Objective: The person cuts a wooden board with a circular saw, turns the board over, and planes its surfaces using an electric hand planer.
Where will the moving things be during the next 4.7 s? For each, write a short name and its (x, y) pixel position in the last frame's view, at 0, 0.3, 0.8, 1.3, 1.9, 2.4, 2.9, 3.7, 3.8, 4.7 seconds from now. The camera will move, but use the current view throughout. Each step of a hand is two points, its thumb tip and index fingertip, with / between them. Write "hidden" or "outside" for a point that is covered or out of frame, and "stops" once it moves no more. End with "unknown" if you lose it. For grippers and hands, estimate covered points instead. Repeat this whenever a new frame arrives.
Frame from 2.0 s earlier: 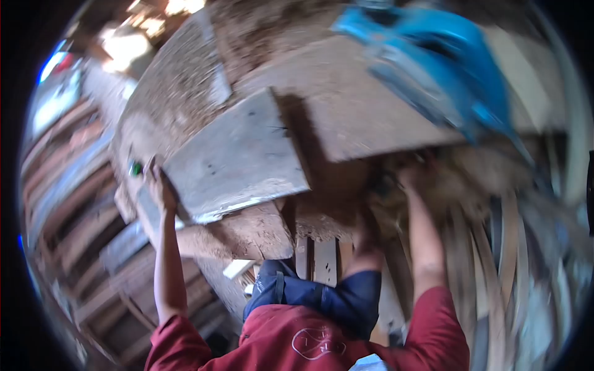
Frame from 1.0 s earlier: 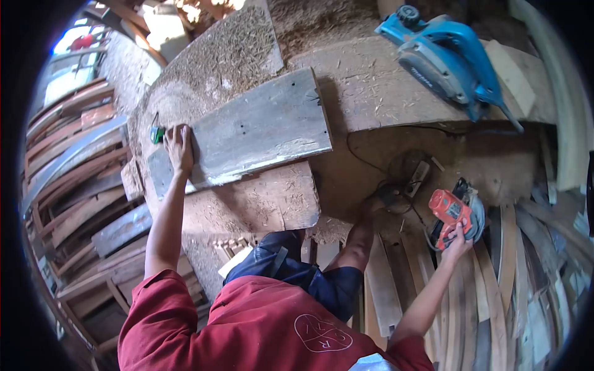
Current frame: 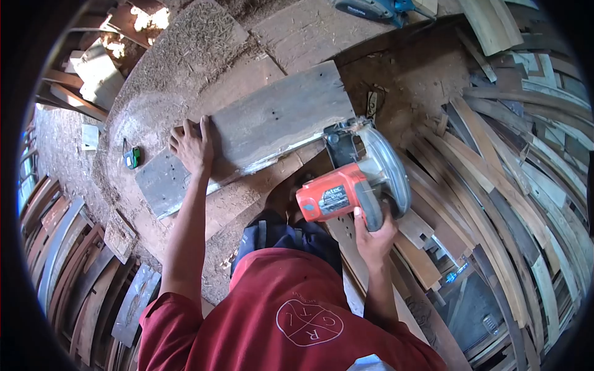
wooden board with one blue-painted face: (246, 134) (248, 132) (247, 132) (246, 134) (245, 135) (244, 135) (242, 134) (239, 136) (237, 136) (230, 144)
red circular saw: (357, 181) (334, 176) (336, 172) (334, 163) (329, 150) (324, 139) (322, 129) (316, 111) (315, 108) (317, 98)
right hand: (355, 209)/(370, 199) (328, 203)/(342, 193) (329, 200)/(344, 192) (329, 191)/(344, 184) (323, 179)/(336, 171) (318, 165)/(329, 158) (315, 153)/(325, 148) (306, 130)/(320, 130) (303, 124)/(318, 125) (299, 110)/(313, 107)

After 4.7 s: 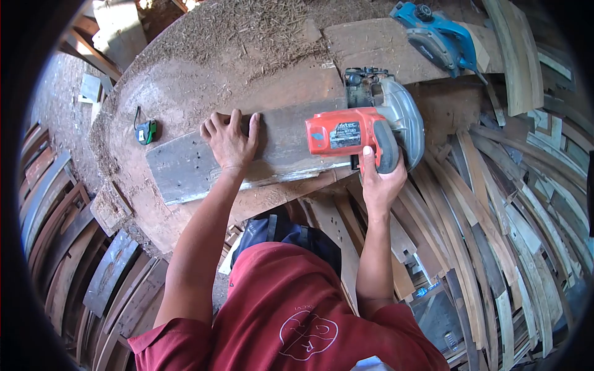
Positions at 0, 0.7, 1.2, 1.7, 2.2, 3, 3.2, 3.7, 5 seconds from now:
wooden board with one blue-painted face: (269, 146) (280, 141) (291, 141) (291, 141) (291, 141) (291, 141) (291, 141) (291, 141) (270, 152)
red circular saw: (368, 125) (416, 153) (474, 163) (452, 126) (435, 122) (460, 129) (460, 129) hidden hidden
narrow wooden offcut: hidden hidden hidden (351, 135) (351, 135) (412, 165) (435, 163) (479, 197) (292, 227)
left hand: (257, 116)/(238, 117) (254, 114)/(234, 115) (260, 128)/(234, 128) (377, 188)/(372, 181) (351, 144)/(346, 143) (427, 165)/(423, 164) (456, 180)/(447, 174) (488, 262)/(493, 239) (312, 269)/(308, 256)
right hand: (369, 147)/(378, 145) (429, 182)/(437, 179) (487, 169)/(491, 167) (457, 126)/(460, 124) (431, 123)/(430, 119) (436, 155)/(430, 142) (473, 166)/(463, 150) (523, 257)/(520, 231) (374, 122)/(367, 116)

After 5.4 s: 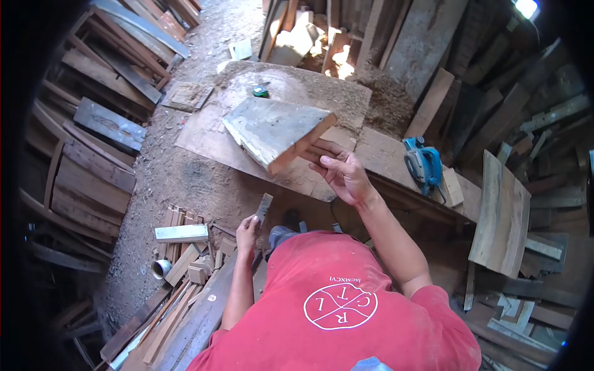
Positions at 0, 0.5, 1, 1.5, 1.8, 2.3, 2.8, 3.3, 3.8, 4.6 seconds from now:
wooden board with one blue-painted face: (274, 128) (262, 118) (284, 153) (286, 154) (285, 155) (285, 155) (285, 154) (269, 142) (278, 166) (282, 140)
narrow wooden offcut: (263, 210) (260, 214) (252, 225) hidden hidden hidden hidden hidden hidden hidden
left hand: (254, 217)/(256, 215) (251, 222)/(253, 220) (247, 225)/(253, 225) (204, 100)/(208, 91) (267, 137)/(270, 138) (265, 285)/(266, 291) (264, 240)/(265, 241) (253, 179)/(259, 175) (236, 163)/(245, 162) (250, 145)/(254, 155)
right hand: (326, 158)/(312, 141) (308, 133)/(299, 125) (345, 190)/(346, 196) (349, 197)/(351, 195) (353, 201)/(353, 199) (346, 201)/(348, 199) (339, 197)/(348, 191) (338, 177)/(344, 165) (339, 193)/(347, 175) (344, 164)/(353, 156)

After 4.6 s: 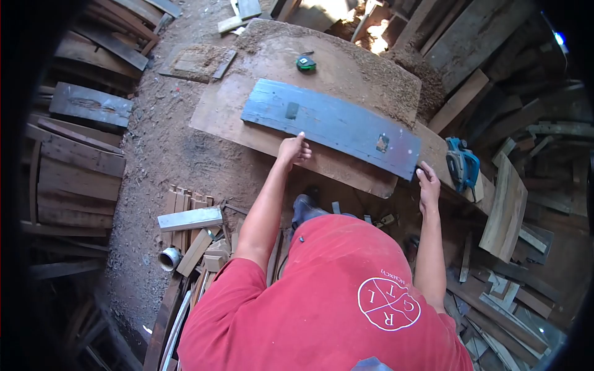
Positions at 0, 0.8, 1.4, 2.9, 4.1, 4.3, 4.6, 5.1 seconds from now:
wooden board with one blue-painted face: (332, 124) (331, 133) (331, 133) (331, 133) (335, 129) (336, 128) (321, 100) (322, 91)
green and black tape measure: (305, 64) (305, 64) (319, 71) (191, 60) stops
left hand: (303, 133)/(305, 143) (313, 81)/(306, 65) (318, 78)/(306, 69) (196, 66)/(187, 61) (287, 137)/(291, 120) (286, 135)/(291, 118) (277, 107)/(274, 91) (343, 127)/(344, 107)
right hand: (418, 171)/(422, 161) (392, 278)/(395, 275) (384, 291)/(387, 289) (284, 139)/(297, 115) (405, 164)/(412, 160) (398, 160)/(407, 157) (384, 134)/(388, 130) (466, 169)/(474, 170)

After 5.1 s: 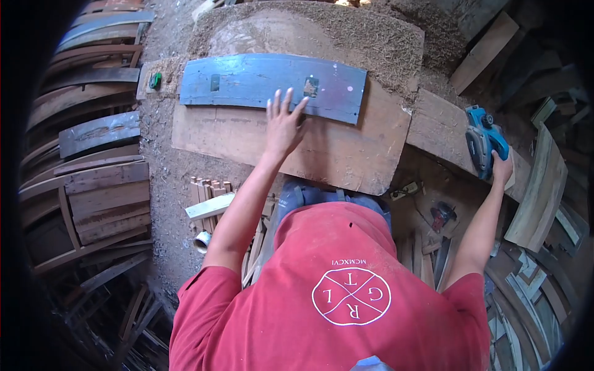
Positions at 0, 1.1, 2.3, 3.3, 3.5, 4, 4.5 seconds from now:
wooden board with one blue-painted face: (274, 83) (274, 83) (268, 86) (261, 85) stops
blue electric hand planer: (485, 141) (385, 158) (325, 82) (310, 109) (287, 75) (276, 83) (270, 111)
left hand: (310, 120)/(307, 96) (318, 112)/(315, 91) (251, 69)/(232, 57) (239, 71)/(227, 61) (234, 73)/(225, 62) (194, 76)/(183, 71) (193, 75)/(184, 73)
right hand: (493, 149)/(504, 150) (380, 170)/(390, 170) (326, 88)/(336, 67) (308, 129)/(316, 102) (282, 82)/(291, 60) (269, 97)/(278, 73) (262, 124)/(268, 98)

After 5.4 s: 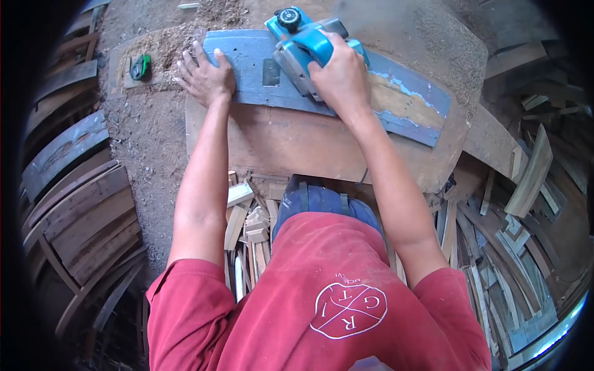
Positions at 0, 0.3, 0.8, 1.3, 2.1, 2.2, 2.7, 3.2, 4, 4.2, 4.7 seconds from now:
wooden board with one blue-painted face: (332, 79) (330, 77) (326, 75) (329, 75) (319, 75) (319, 75) (319, 75) (332, 80) (329, 84) (336, 86) (339, 85)
blue electric hand planer: (311, 53) (335, 120) (286, 69) (244, 51) (215, 67) (232, 96) (185, 66) (349, 165) (442, 121) (416, 151) (416, 136)
left hand: (218, 50)/(193, 41) (218, 49)/(191, 42) (213, 53)/(191, 44) (207, 61)/(199, 52) (179, 116)/(176, 106) (170, 127)/(167, 119) (143, 112)/(140, 103) (254, 66)/(247, 46) (328, 60)/(320, 33) stops
right hand: (318, 65)/(327, 37) (343, 145)/(349, 112) (299, 95)/(305, 62) (256, 64)/(262, 33) (229, 87)/(231, 57) (243, 116)/(241, 84) (187, 84)/(185, 59) (357, 186)/(370, 165) (446, 134)/(450, 137) (416, 167)/(429, 158) (412, 151)/(426, 141)

